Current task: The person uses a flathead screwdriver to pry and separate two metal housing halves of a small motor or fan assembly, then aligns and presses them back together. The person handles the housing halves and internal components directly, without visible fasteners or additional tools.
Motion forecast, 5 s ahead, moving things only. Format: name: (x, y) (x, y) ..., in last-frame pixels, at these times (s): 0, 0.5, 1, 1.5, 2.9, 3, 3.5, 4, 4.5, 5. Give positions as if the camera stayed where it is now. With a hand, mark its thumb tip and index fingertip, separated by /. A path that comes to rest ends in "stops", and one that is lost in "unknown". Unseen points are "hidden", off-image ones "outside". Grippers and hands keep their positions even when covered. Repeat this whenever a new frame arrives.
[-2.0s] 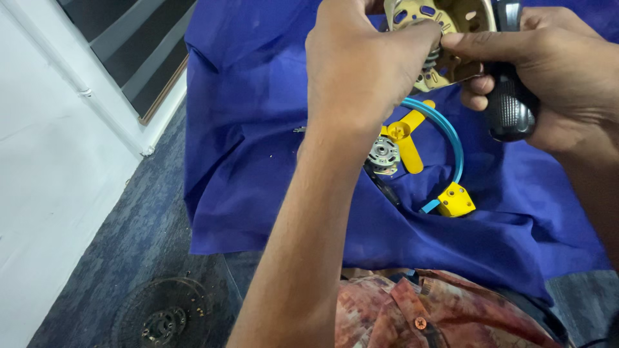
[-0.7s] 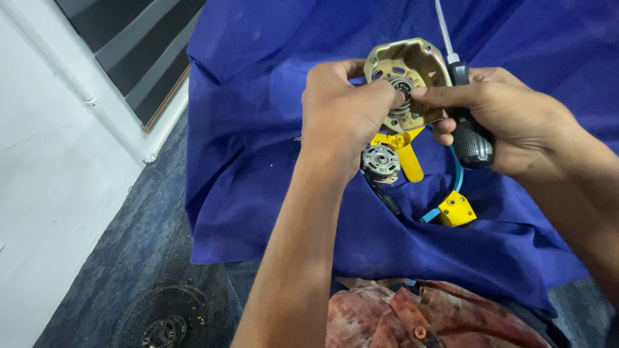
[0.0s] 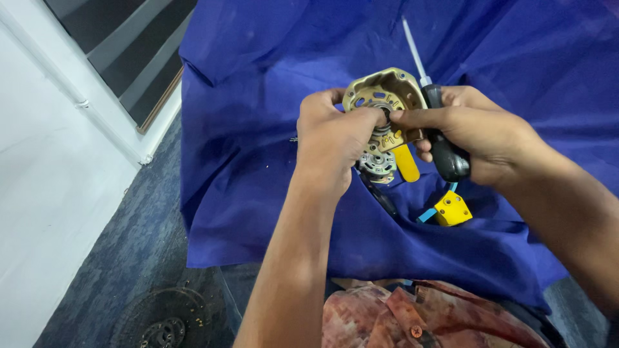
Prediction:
brass-grey metal motor housing half: (386, 108) (393, 118) (401, 104) (397, 102) (409, 93) (413, 90) (415, 91) (413, 95) (426, 99) (419, 106)
black-handled flathead screwdriver: (433, 102) (438, 106) (450, 92) (448, 86) (461, 81) (465, 78) (464, 81) (458, 84) (463, 93) (460, 96)
left hand: (378, 114)/(366, 98) (392, 127)/(378, 106) (398, 109)/(369, 97) (391, 116)/(372, 94) (404, 101)/(402, 81) (401, 101)/(405, 81) (403, 95)/(397, 80) (407, 72)/(379, 7) (404, 135)/(429, 94) (394, 134)/(414, 112)
right hand: (396, 117)/(395, 118) (402, 120)/(400, 121) (414, 106)/(415, 110) (406, 107)/(411, 105) (417, 96)/(417, 90) (423, 94)/(423, 89) (423, 91)/(420, 92) (425, 96)/(424, 100) (435, 95)/(431, 102) (430, 100)/(427, 103)

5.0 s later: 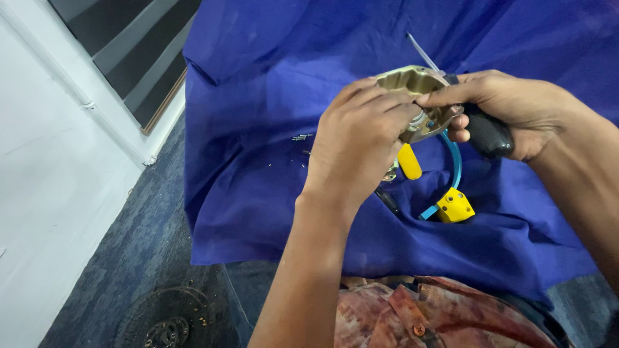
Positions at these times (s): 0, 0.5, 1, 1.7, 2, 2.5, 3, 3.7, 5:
brass-grey metal motor housing half: (418, 102) (413, 107) (414, 114) (360, 99) (376, 96) (384, 101) (380, 108) (389, 111) (370, 121)
black-handled flathead screwdriver: (458, 92) (454, 99) (452, 104) (441, 93) (448, 82) (452, 84) (444, 90) (443, 94) (451, 126)
left hand: (393, 131)/(412, 109) (394, 127)/(417, 107) (407, 131)/(413, 119) (362, 91)/(354, 93) (377, 90)/(369, 87) (380, 89)/(378, 92) (379, 95)/(376, 96) (382, 97)/(383, 95) (365, 111)/(365, 105)
right hand: (429, 96)/(426, 100) (424, 102)/(424, 108) (420, 92)/(425, 111) (435, 58)/(409, 91) (414, 83)/(403, 69) (417, 85)/(406, 72) (413, 91)/(397, 90) (422, 83)/(407, 95) (420, 108)/(424, 132)

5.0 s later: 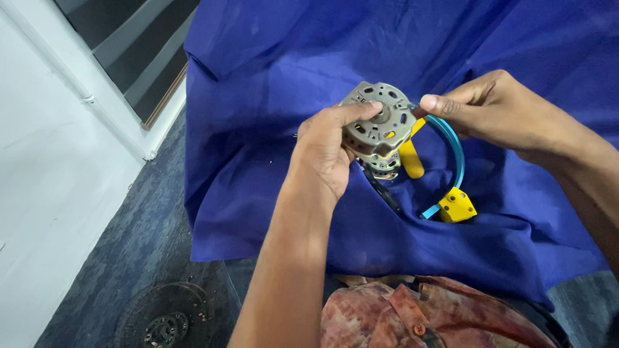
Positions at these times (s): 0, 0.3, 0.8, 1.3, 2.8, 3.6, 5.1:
brass-grey metal motor housing half: (377, 118) (388, 121) (393, 121) (394, 120) (386, 122) (392, 116) (384, 126)
black-handled flathead screwdriver: (459, 124) (461, 123) (462, 120) (467, 117) (468, 125) (474, 124) (461, 125)
left hand: (373, 107)/(372, 101) (386, 108)/(384, 103) (392, 107)/(388, 107) (393, 106)/(391, 107) (388, 108)/(383, 108) (386, 101)/(389, 95) (384, 111)/(383, 106)
right hand: (428, 105)/(430, 130) (426, 110)/(414, 108) (433, 109)/(429, 112) (436, 109)/(430, 108) (427, 116)/(429, 118) (432, 90)/(466, 130) (423, 118)/(427, 118)

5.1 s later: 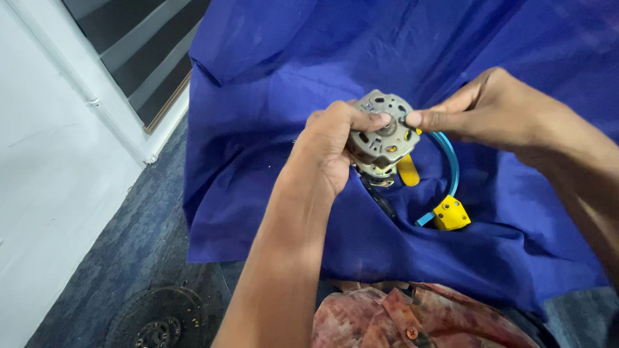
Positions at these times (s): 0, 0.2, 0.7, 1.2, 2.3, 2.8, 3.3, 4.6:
brass-grey metal motor housing half: (381, 130) (380, 133) (378, 130) (397, 143) (391, 95) (386, 91) (387, 97) (383, 109)
black-handled flathead screwdriver: (457, 130) (456, 134) (455, 130) (465, 144) (462, 144) (457, 143) (456, 145) (444, 159)
left hand: (381, 116)/(381, 111) (378, 121)/(379, 119) (375, 119)/(378, 117) (405, 132)/(405, 128) (400, 89)/(391, 79) (382, 81)/(390, 75) (391, 78)/(392, 76) (395, 96)/(385, 94)
right hand: (419, 123)/(423, 123) (413, 127)/(417, 127) (411, 115)/(427, 140) (413, 102)/(400, 119) (437, 80)/(443, 118) (434, 78)/(444, 114) (428, 77)/(435, 113) (424, 94)/(430, 133)

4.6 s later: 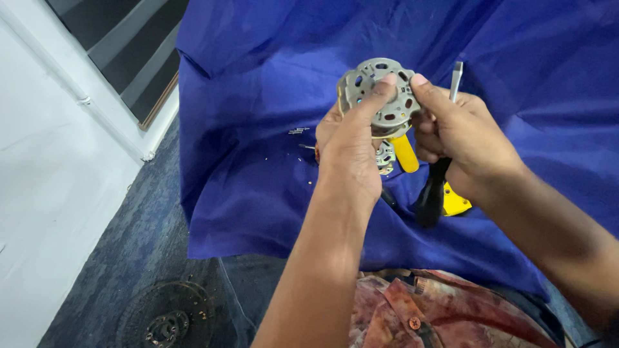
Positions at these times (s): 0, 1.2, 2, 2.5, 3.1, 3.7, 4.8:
brass-grey metal motor housing half: (379, 97) (373, 89) (369, 107) (366, 117) (358, 123) (354, 129) (363, 105)
black-handled flathead screwdriver: (443, 147) (475, 133) (454, 142) (450, 145) (437, 149) (426, 157) (447, 116)
left hand: (391, 83)/(380, 81) (379, 75)/(376, 72) (374, 91)/(374, 87) (373, 100)/(372, 95) (359, 101)/(361, 97) (354, 112)/(352, 104) (371, 85)/(366, 80)
right hand: (421, 80)/(428, 120) (439, 67)/(417, 95) (402, 93)/(414, 117) (400, 103)/(407, 120) (391, 105)/(395, 129) (382, 111)/(403, 131) (409, 99)/(407, 102)

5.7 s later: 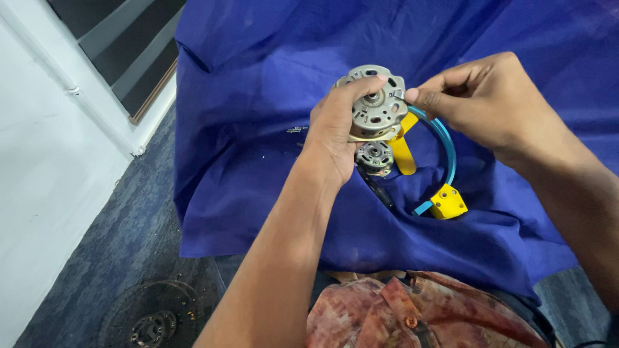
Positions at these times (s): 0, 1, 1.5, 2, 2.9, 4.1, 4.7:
brass-grey metal motor housing half: (371, 102) (370, 105) (368, 111) (366, 111) (357, 113) (362, 80) (400, 86)
black-handled flathead screwdriver: (450, 110) (447, 116) hidden hidden hidden (452, 154) (457, 139)
left hand: (376, 80)/(376, 79) (381, 87)/(380, 87) (379, 94)/(379, 88) (374, 95)/(377, 90) (359, 93)/(358, 89) (389, 88)/(367, 70) (365, 108)/(345, 24)
right hand: (415, 97)/(413, 100) (408, 105)/(416, 116) (399, 109)/(404, 118) (394, 109)/(402, 118) (385, 101)/(393, 115) (434, 52)/(401, 116) (435, 72)/(455, 97)

